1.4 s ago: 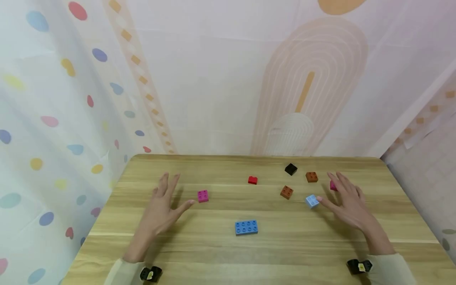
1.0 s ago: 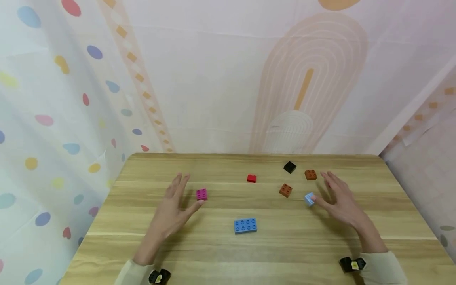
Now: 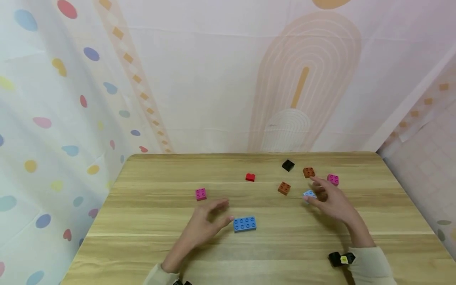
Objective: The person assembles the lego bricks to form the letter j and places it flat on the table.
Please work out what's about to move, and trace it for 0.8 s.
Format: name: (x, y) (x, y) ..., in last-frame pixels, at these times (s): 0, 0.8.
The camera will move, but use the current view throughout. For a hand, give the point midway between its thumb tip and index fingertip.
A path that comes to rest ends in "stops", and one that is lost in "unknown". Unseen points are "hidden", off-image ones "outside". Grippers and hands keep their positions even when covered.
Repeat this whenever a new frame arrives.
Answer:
left hand: (221, 208) (233, 222)

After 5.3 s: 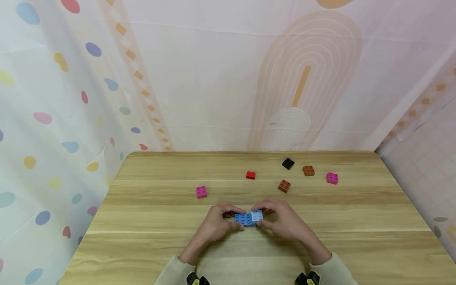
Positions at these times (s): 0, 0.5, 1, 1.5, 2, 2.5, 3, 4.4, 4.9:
magenta square brick: (202, 192) (202, 192) (202, 192) (202, 192) (202, 192) (202, 192) (202, 192) (204, 194) (210, 199)
left hand: (234, 219) (234, 220) (234, 219) (234, 219) (232, 213) (220, 201) (200, 188) (195, 194) (202, 198)

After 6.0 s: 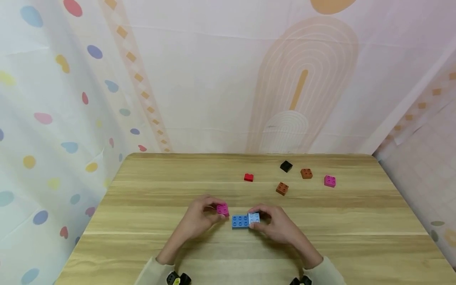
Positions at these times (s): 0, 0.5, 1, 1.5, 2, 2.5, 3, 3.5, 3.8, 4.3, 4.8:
magenta square brick: (222, 210) (229, 216) stops
left hand: (215, 211) (221, 217) (223, 220) (224, 221) (225, 221) (236, 222) stops
right hand: (238, 218) (238, 218) (238, 218) (238, 218) (238, 218) (238, 218) (238, 217) (238, 217) (242, 211) (255, 198) (266, 187)

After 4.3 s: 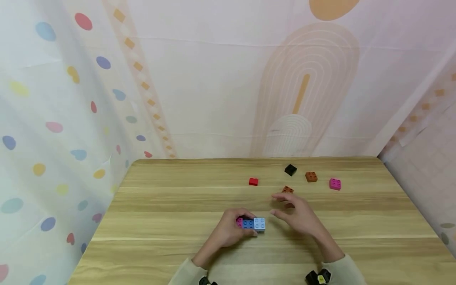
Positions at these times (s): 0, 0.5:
right hand: (260, 202) (272, 191)

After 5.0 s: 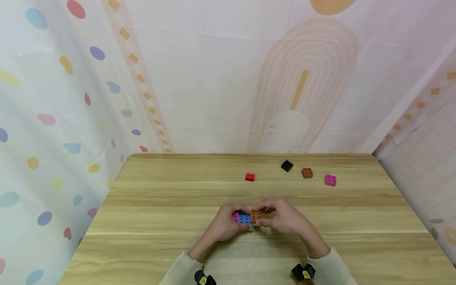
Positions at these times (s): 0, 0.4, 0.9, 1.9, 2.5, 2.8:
right hand: (242, 216) (243, 215) (244, 216) (265, 196) (284, 184) (296, 179)

